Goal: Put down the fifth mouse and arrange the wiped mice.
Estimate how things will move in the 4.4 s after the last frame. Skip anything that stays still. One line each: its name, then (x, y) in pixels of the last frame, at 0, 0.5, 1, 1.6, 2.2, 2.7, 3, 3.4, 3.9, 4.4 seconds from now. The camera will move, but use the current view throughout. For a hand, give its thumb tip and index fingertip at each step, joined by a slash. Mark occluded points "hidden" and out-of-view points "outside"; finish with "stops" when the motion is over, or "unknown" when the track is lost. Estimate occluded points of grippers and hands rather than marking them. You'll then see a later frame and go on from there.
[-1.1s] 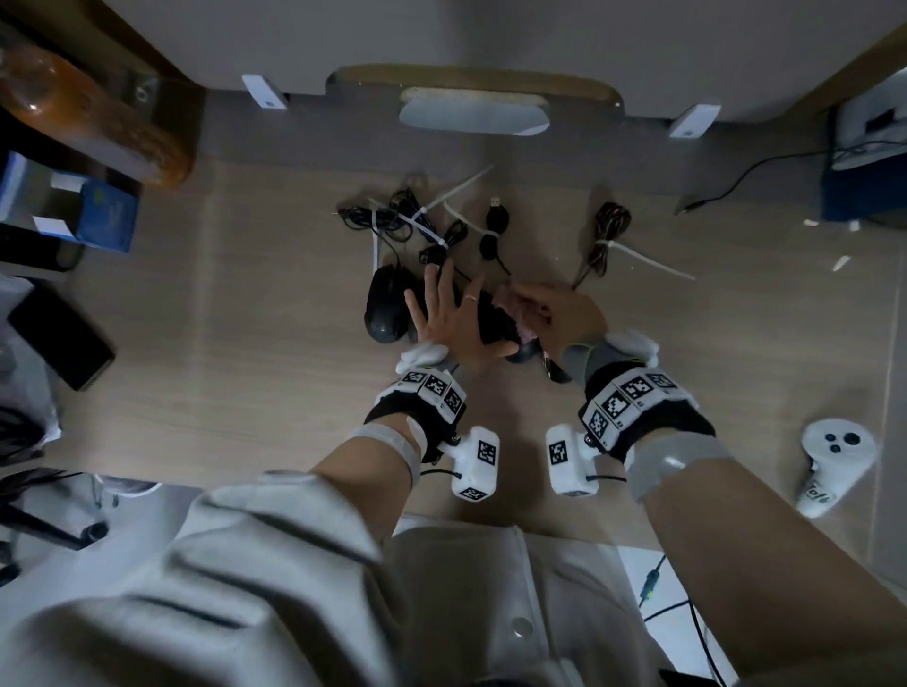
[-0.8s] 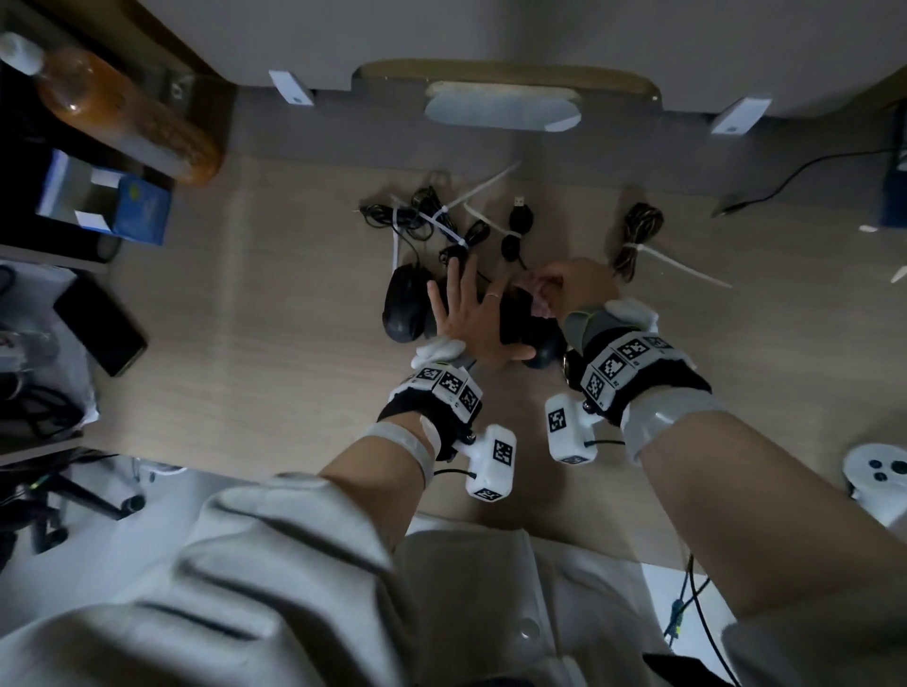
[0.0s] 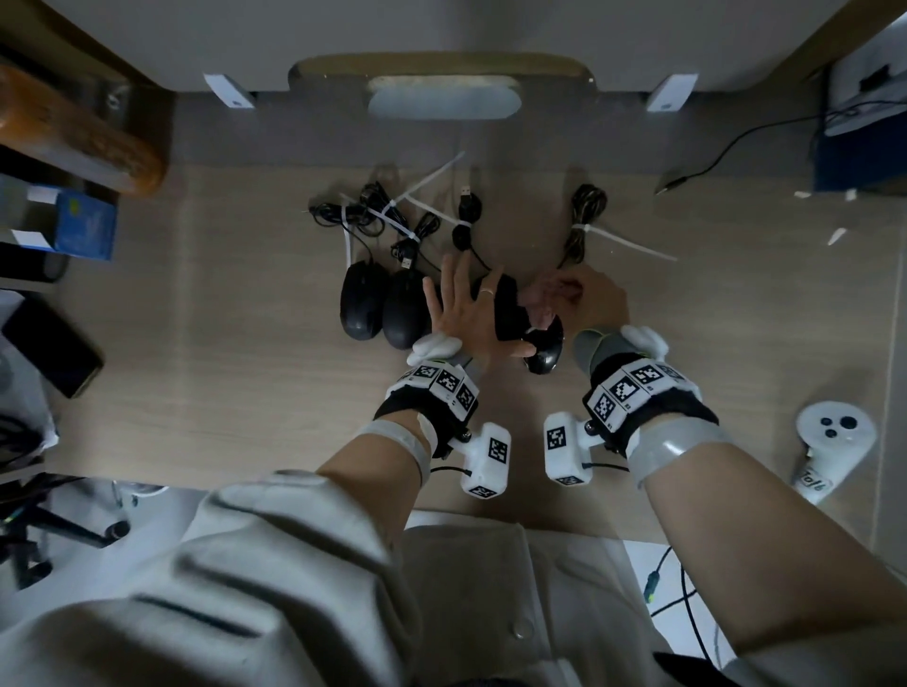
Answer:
pink cloth: (539, 296) (547, 323) (529, 311) (564, 273) (469, 275) (450, 282) (444, 288) (384, 286) (351, 270) (337, 254)
left hand: (539, 347)/(493, 270) (542, 350)/(500, 270) (542, 350)/(493, 261) (548, 345)/(478, 258) (499, 322)/(446, 285) (475, 335)/(407, 269) (449, 334)/(393, 280) (413, 316)/(359, 287) (397, 337)/(349, 294) (370, 318)/(339, 304)
right hand: (559, 289)/(556, 282) (552, 322)/(562, 304) (529, 314)/(537, 296) (570, 271)/(582, 258) (488, 275)/(490, 268) (466, 287)/(467, 272) (452, 284)/(450, 281) (404, 284)/(399, 270) (366, 271)/(366, 254) (355, 260)/(354, 242)

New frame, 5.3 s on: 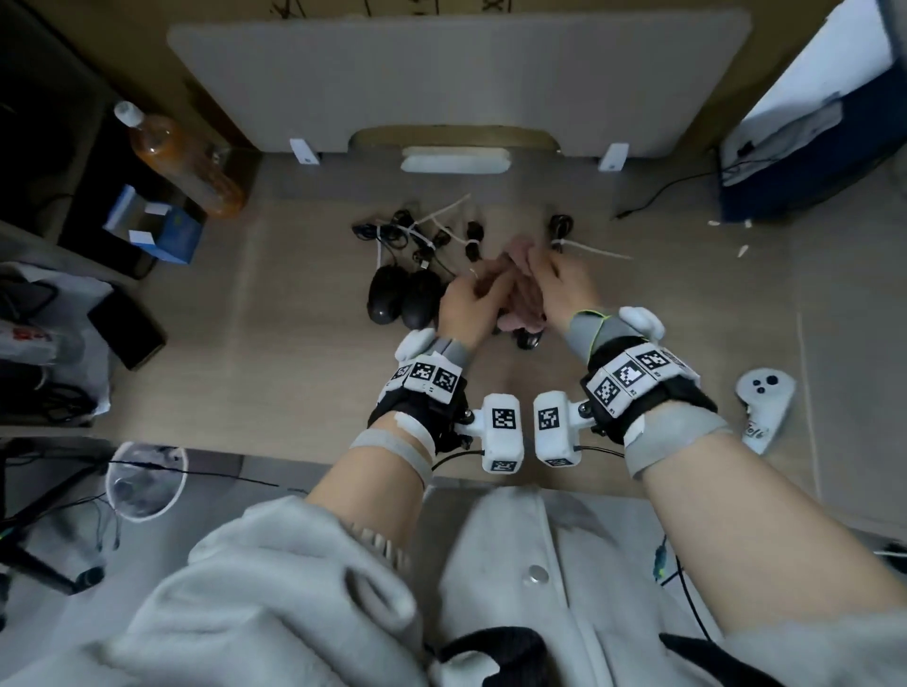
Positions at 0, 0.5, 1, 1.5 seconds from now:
pink cloth: (519, 290) (596, 316) (633, 305) (659, 317)
left hand: (514, 273)/(517, 271) (556, 267)/(564, 268) (591, 268)/(595, 275) (625, 249)/(602, 242)
right hand: (530, 251)/(523, 273) (612, 276)/(615, 281) (676, 280)/(672, 292) (729, 259)/(753, 249)

